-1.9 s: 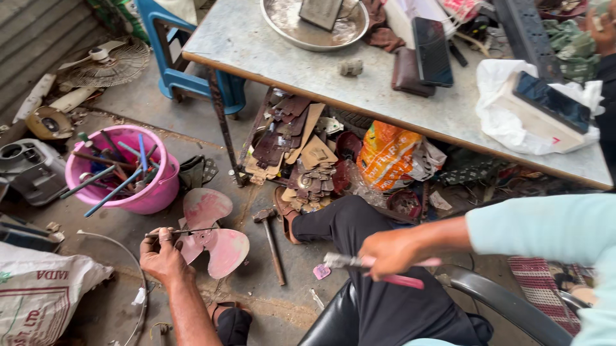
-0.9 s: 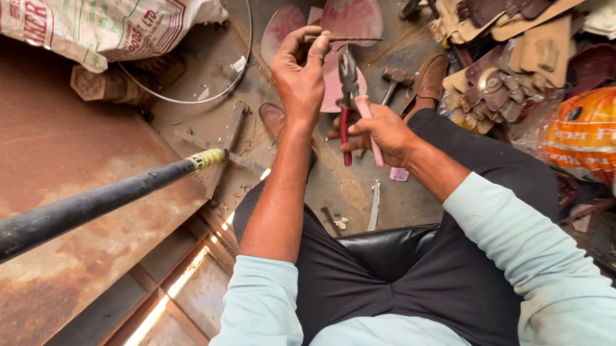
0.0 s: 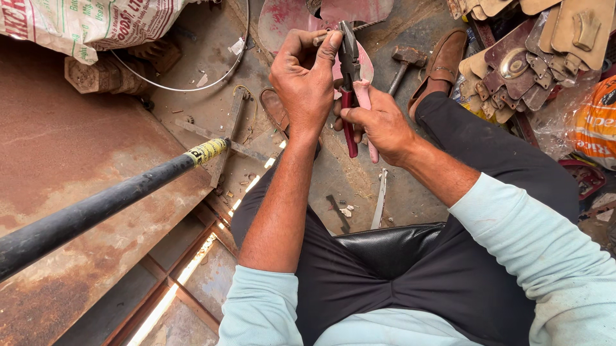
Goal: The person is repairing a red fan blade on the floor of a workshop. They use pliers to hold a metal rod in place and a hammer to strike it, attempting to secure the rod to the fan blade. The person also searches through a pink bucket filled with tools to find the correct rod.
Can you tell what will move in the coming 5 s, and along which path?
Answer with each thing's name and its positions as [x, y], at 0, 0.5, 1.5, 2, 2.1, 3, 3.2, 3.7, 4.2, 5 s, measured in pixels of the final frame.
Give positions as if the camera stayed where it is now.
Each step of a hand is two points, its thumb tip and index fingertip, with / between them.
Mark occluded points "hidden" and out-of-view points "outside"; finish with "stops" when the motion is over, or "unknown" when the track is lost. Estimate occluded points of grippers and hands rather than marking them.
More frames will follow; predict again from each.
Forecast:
red and pink handled pliers: [353, 82] [416, 48] [348, 43] [339, 34] [337, 32] [343, 20] [343, 21] [307, 10] [286, 9] [307, 13]
thin metal rod: [345, 31] hidden hidden hidden hidden outside outside outside outside outside
left hand: [335, 33]/[328, 39] [402, 99]/[383, 78] [363, 65]/[342, 54] [369, 56]/[339, 43] [366, 53]/[335, 34] [372, 69]/[339, 50] [370, 73]/[341, 68] [340, 40]/[309, 36] [305, 38]/[284, 43] [300, 41]/[292, 30]
right hand: [346, 111]/[337, 94] [411, 32]/[400, 39] [479, 80]/[481, 74] [395, 60]/[402, 53] [397, 66]/[405, 58] [407, 30]/[416, 17] [404, 26]/[414, 12] [412, 81]/[422, 66] [535, 61]/[562, 38] [390, 93]/[396, 84]

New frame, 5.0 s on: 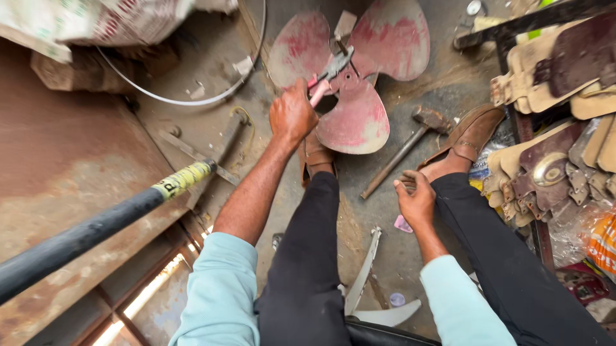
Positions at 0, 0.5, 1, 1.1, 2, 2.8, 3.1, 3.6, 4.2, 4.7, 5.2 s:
red and pink handled pliers: [325, 77] [325, 79] [329, 80] [331, 81] [330, 93] [330, 93] [328, 91] [315, 73] [226, 128] [264, 83] [214, 128]
thin metal rod: [341, 46] [344, 58] [347, 61] [351, 63] [360, 78] [357, 81] [357, 77] [338, 45] [222, 77] [253, 15] hidden
rusty hammer: [409, 144] [409, 144] [417, 150] [419, 149] [407, 118] [406, 95] [386, 115] [406, 167] [388, 179] [445, 183] [467, 136]
left hand: [310, 105]/[303, 90] [306, 105]/[301, 91] [305, 105]/[302, 92] [307, 103]/[303, 92] [311, 99]/[302, 95] [312, 98]/[300, 94] [317, 96]/[300, 92] [291, 102]/[285, 89] [263, 171]/[233, 151] [319, 116]/[297, 117] [281, 148]/[248, 149]
right hand: [398, 181]/[406, 173] [396, 173]/[406, 163] [394, 162]/[411, 159] [395, 163]/[409, 158] [381, 156]/[404, 123] [377, 139]/[393, 102] [368, 145]/[376, 111] [387, 181]/[411, 159] [374, 172]/[371, 177] [441, 165]/[439, 167] [474, 143]/[468, 152]

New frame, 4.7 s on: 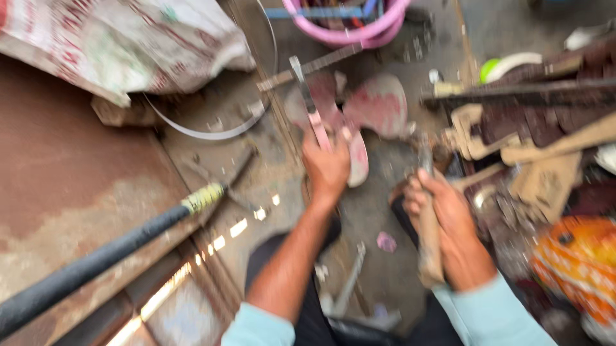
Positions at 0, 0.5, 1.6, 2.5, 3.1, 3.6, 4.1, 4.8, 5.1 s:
red and pink handled pliers: [310, 108] [284, 151] [222, 147] [319, 148] [311, 150] [300, 214] [295, 205] [321, 154] [321, 144]
thin metal rod: [310, 67] hidden hidden [325, 126] [317, 135] [307, 197] [303, 183] [328, 141] [327, 126]
rusty hammer: [426, 192] [443, 170] [412, 159] [416, 171] [417, 173] [406, 177] [406, 166] [404, 158] [401, 161]
left hand: [343, 132]/[327, 132] [322, 145]/[302, 144] [278, 140]/[261, 148] [318, 170]/[309, 162] [317, 173]/[303, 167] [313, 227]/[295, 221] [304, 216]/[285, 211] [322, 174]/[311, 160] [324, 164]/[313, 149]
right hand: [422, 174]/[421, 176] [443, 161]/[440, 167] [410, 140]/[408, 147] [412, 149]/[410, 155] [416, 153]/[413, 158] [405, 158]/[407, 164] [410, 150]/[410, 154] [401, 135]/[403, 140] [396, 137]/[397, 142]

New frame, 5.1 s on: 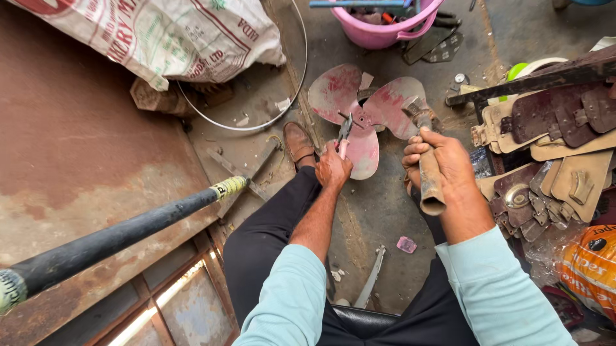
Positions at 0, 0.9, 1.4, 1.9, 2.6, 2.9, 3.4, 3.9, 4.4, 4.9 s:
red and pink handled pliers: [344, 137] [308, 140] [310, 134] [312, 93] stops
thin metal rod: [351, 120] [301, 112] [310, 86] stops
rusty hammer: [426, 152] [437, 145] [447, 129] [456, 122] [458, 119] [457, 120] [458, 119] [459, 122] [457, 128] [458, 135]
light blue T-handle wrench: [358, 4] [358, 4] [358, 4] [358, 4] [373, 3] outside outside stops
left hand: [344, 158]/[334, 144] [317, 142]/[320, 144] [315, 143]/[306, 143] [398, 14]/outside [403, 14]/[396, 11] outside [389, 18]/[387, 15] [398, 9]/[400, 4] [406, 15]/[401, 9] [407, 0]/outside
right hand: [423, 129]/[424, 134] [434, 123]/[428, 122] [445, 113]/[440, 116] [457, 114]/[453, 122] [458, 118]/[451, 121] [459, 120]/[451, 122] [461, 125]/[457, 130] [461, 129]/[454, 142] [462, 131]/[458, 139] [462, 140]/[458, 148]

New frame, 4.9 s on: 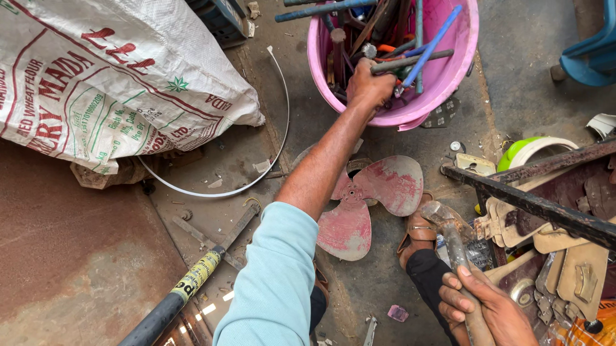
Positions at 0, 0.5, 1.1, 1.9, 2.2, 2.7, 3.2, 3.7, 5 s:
rusty hammer: [459, 259] [462, 267] [463, 266] [460, 256] [459, 260] [459, 257] [457, 261] [453, 269] [453, 272]
pink bucket of tools: [393, 58] [399, 49] [404, 65] [422, 81] [426, 82] [423, 85] [423, 81] [424, 75] [426, 71]
grey T-handle wrench: [412, 61] [421, 27] [438, 121] stops
left hand: [391, 79]/[379, 68] [409, 44]/[397, 29] [386, 134]/[385, 138] [386, 149]/[388, 143] [381, 146]/[384, 142] [389, 158]/[394, 147] [393, 154]/[400, 138] [386, 145]/[396, 120] [413, 93]/[430, 79]
right hand: [464, 268]/[460, 277] [464, 274]/[460, 292] [469, 276]/[460, 278] [465, 267]/[452, 262] [464, 269]/[451, 262] [465, 269]/[452, 262] [464, 271]/[449, 262] [456, 275]/[441, 261] [456, 280]/[440, 262]

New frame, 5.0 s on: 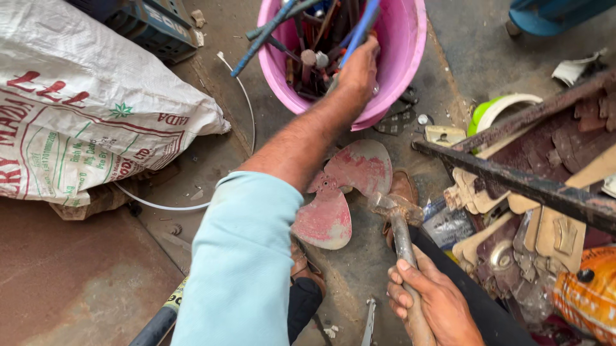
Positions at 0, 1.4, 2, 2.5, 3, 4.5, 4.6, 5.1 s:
left hand: [351, 72]/[366, 54] [383, 57]/[388, 42] [378, 80]/[376, 69] [390, 73]/[387, 68] [376, 80]/[379, 83] [372, 82]/[365, 80] [367, 86]/[362, 86] [360, 86]/[353, 87]
right hand: [403, 258]/[395, 242] [396, 254]/[388, 240] [394, 255]/[387, 239] [395, 252]/[389, 238] [397, 260]/[389, 240] [394, 262]/[390, 246] [395, 266]/[392, 249] [400, 275]/[395, 255]

